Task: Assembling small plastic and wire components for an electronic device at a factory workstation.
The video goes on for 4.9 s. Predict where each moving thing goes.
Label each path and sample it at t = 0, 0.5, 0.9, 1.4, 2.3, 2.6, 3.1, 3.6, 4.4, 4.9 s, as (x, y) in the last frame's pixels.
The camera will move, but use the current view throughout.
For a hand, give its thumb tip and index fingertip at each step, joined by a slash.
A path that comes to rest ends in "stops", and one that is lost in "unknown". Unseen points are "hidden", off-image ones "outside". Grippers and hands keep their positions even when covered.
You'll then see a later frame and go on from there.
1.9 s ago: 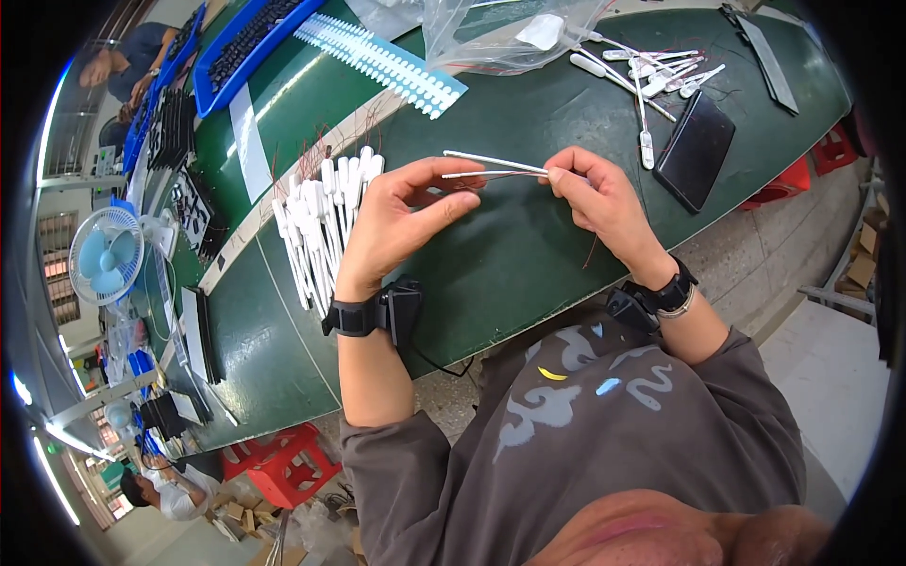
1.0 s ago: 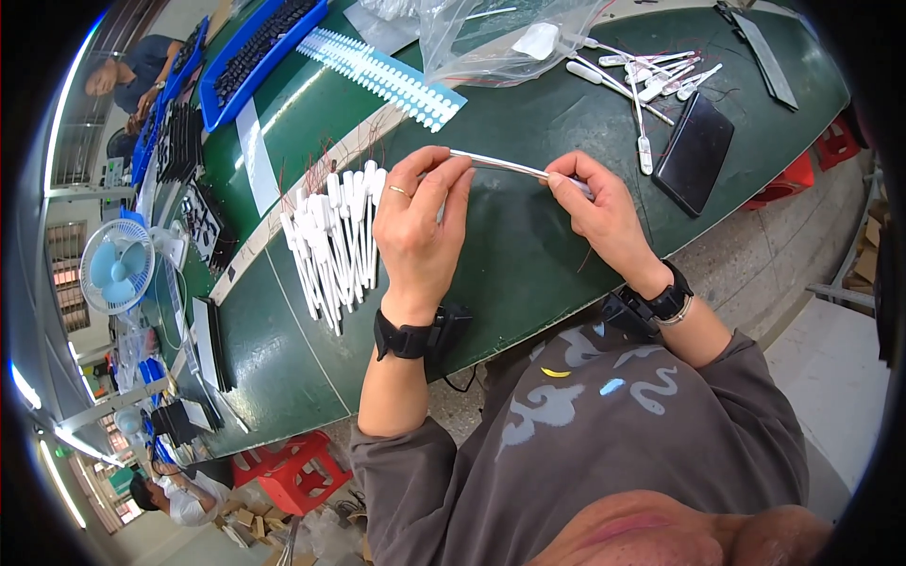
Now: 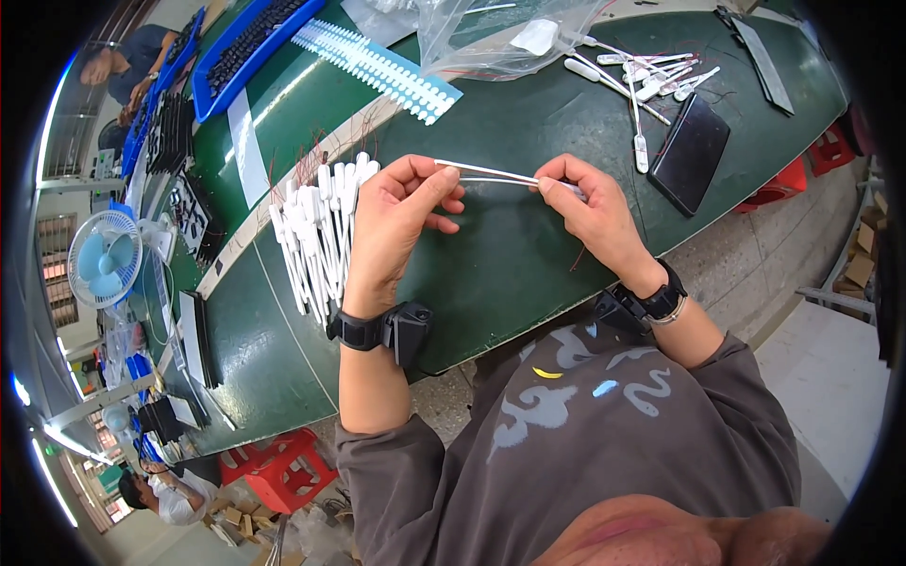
white plastic stem assembly with red wire: (511, 177) (504, 182) (507, 187) (510, 178) (545, 157) (581, 125) (585, 115) (582, 122) (532, 138) (506, 131)
left hand: (454, 170)/(455, 177) (440, 160)/(442, 157) (447, 165)/(435, 143) (452, 164)/(442, 139) (450, 148)/(432, 126) (539, 189)/(546, 190) (579, 229)/(584, 244) (590, 230)/(595, 244) (538, 205)/(546, 208) (528, 202)/(543, 202)
right hand: (542, 183)/(536, 188) (535, 191)/(530, 200) (533, 196)/(523, 208) (538, 186)/(530, 201) (562, 172)/(546, 194) (597, 135)/(568, 139) (601, 127)/(570, 125) (594, 124)/(564, 124) (551, 150)/(516, 152) (805, 405)/(789, 429)

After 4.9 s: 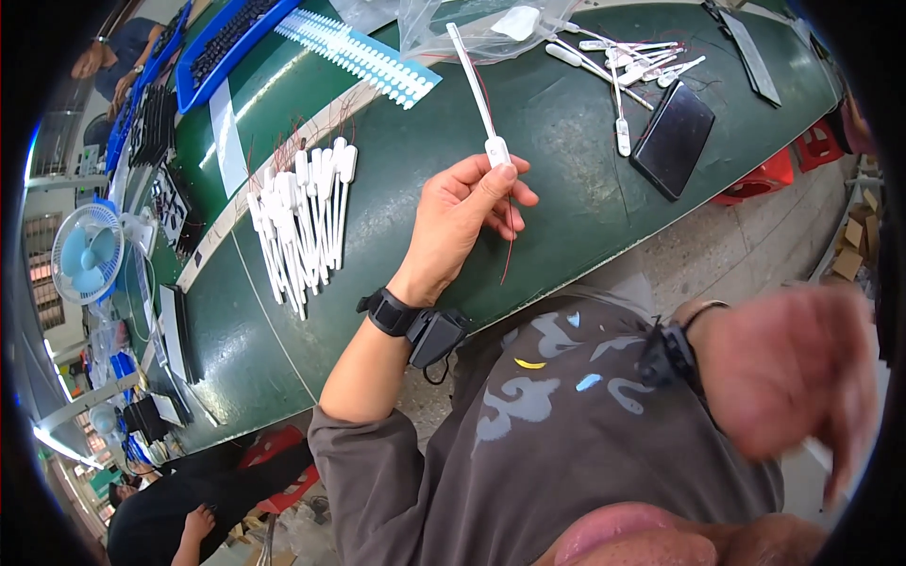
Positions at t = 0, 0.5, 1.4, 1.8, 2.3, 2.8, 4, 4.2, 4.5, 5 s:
white plastic stem assembly with red wire: (478, 99) (496, 123) (535, 98) (514, 129) (516, 147) (511, 155) (526, 143) (527, 143) (518, 146) (504, 158)
left hand: (501, 170)/(518, 172) (529, 174)/(549, 175) (558, 167)/(575, 175) (500, 136)/(498, 132) (512, 147)/(515, 139) (439, 124)/(449, 116) (453, 127)/(455, 129) (456, 128)/(457, 130) (466, 129)/(462, 130) (495, 159)/(480, 150)

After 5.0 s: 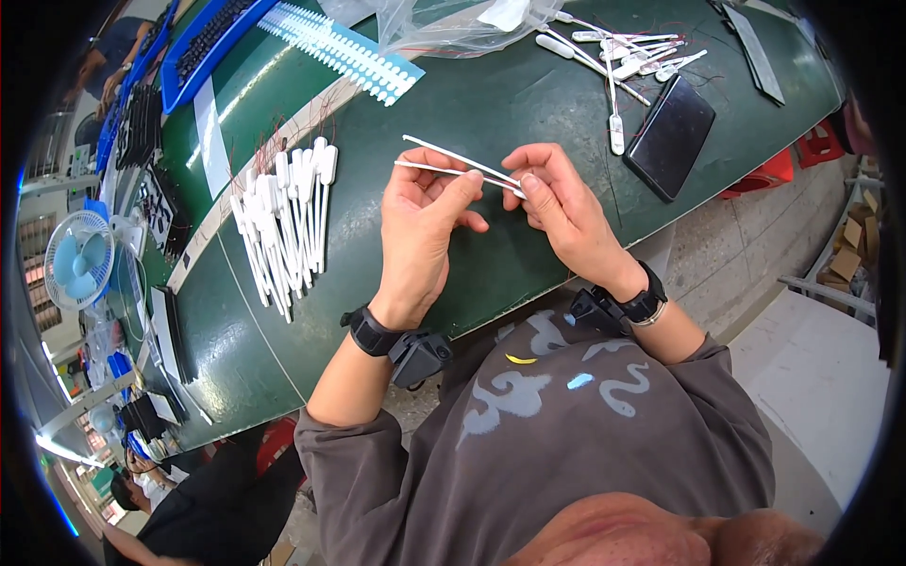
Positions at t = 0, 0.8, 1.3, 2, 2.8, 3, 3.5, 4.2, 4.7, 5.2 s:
white plastic stem assembly with red wire: (478, 171) (482, 169) (491, 166) (499, 167) (486, 174) (482, 175) (481, 180) (478, 189) stops
left hand: (468, 173)/(452, 163) (451, 165)/(434, 148) (450, 160)/(421, 127) (430, 148)/(402, 112) (418, 152)/(399, 122) (413, 158)/(394, 125) (408, 159)/(388, 129) (396, 161)/(376, 125) (410, 167)/(378, 127) (412, 163)/(379, 128)
right hand: (525, 180)/(507, 166) (530, 180)/(509, 165) (535, 177)/(515, 172) (526, 185)/(522, 192) (509, 189)/(506, 187) (507, 190)/(504, 187) (503, 194)/(500, 193) (499, 200)/(497, 201) (504, 197)/(502, 202) (503, 199)/(495, 202)

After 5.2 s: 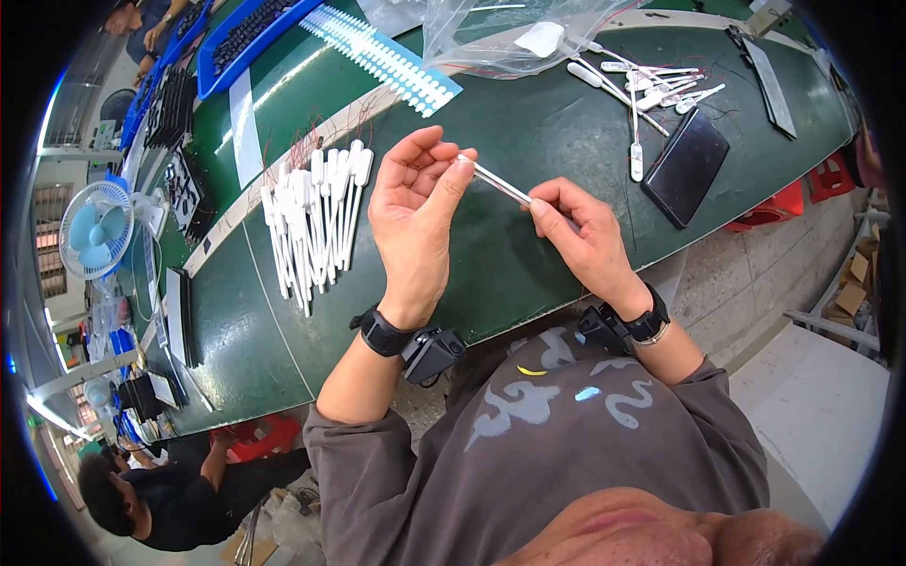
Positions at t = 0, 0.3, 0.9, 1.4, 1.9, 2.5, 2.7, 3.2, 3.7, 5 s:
white plastic stem assembly with red wire: (518, 195) (518, 195) (522, 190) (522, 194) (556, 195) (575, 160) (566, 159) (560, 165) (565, 167) (560, 181)
left hand: (466, 166)/(437, 132) (467, 167)/(444, 137) (471, 165)/(481, 149) (471, 171)/(480, 148) (496, 169)/(502, 155) (522, 183)/(521, 173) (544, 205)/(539, 191) (530, 202)/(525, 186) (536, 203)/(530, 186) (537, 205)/(535, 198)
right hand: (538, 207)/(529, 210) (536, 204)/(527, 213) (543, 200)/(533, 215) (543, 204)/(532, 220) (568, 194)/(554, 217) (574, 179)/(548, 178) (568, 179)/(542, 168) (571, 168)/(550, 153) (574, 168)/(555, 158) (575, 175)/(558, 169)

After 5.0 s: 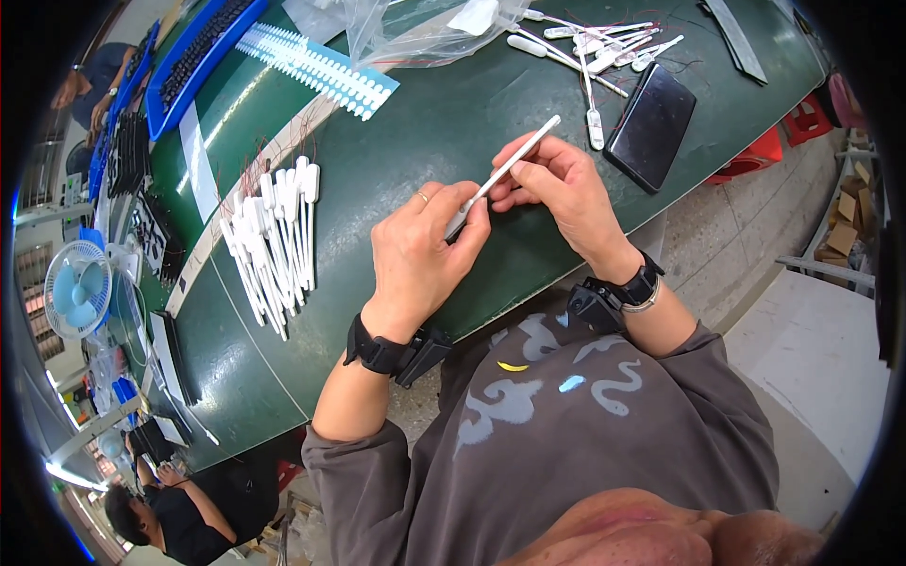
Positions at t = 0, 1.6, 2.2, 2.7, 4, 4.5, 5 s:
white plastic stem assembly with red wire: (500, 174) (505, 178) (517, 176) (520, 177) (486, 209) (476, 246) (481, 247)
left hand: (477, 206)/(473, 198) (492, 205)/(493, 197) (501, 203)/(499, 193) (500, 199)/(498, 184) (475, 218)/(471, 211) (475, 233)/(488, 240) (470, 260)/(493, 237)

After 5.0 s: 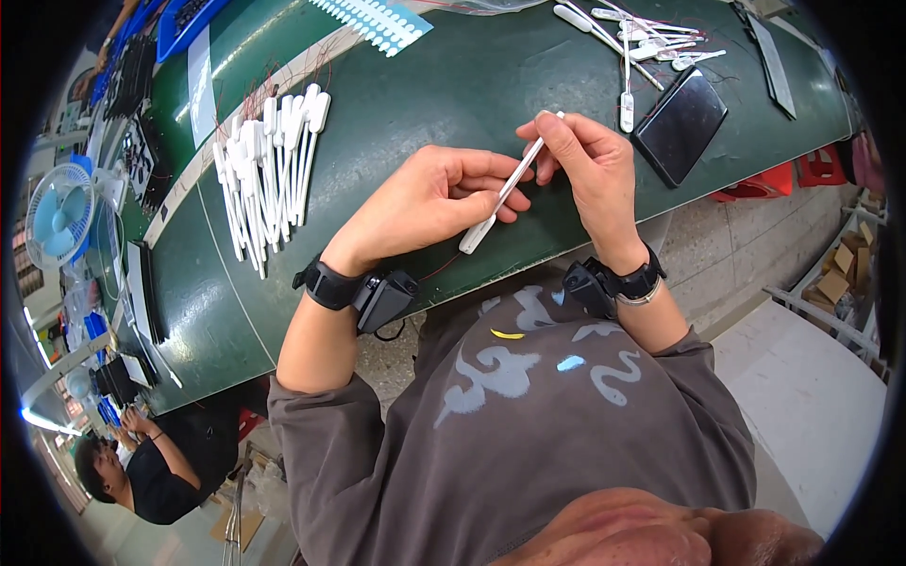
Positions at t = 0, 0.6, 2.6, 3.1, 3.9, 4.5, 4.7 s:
white plastic stem assembly with red wire: (511, 183) (513, 187) (533, 180) (534, 166) (529, 154) (517, 166) (517, 166)
left hand: (498, 194)/(524, 177) (497, 205)/(516, 182) (522, 187)/(522, 179) (521, 179)/(524, 165) (506, 167)/(513, 152) (493, 180)/(504, 162) (489, 176)/(504, 164)
right hand: (543, 121)/(522, 136) (538, 124)/(523, 143) (573, 131)/(552, 137) (582, 130)/(555, 136) (564, 138)/(547, 127) (537, 146)/(526, 138) (539, 144)/(527, 139)

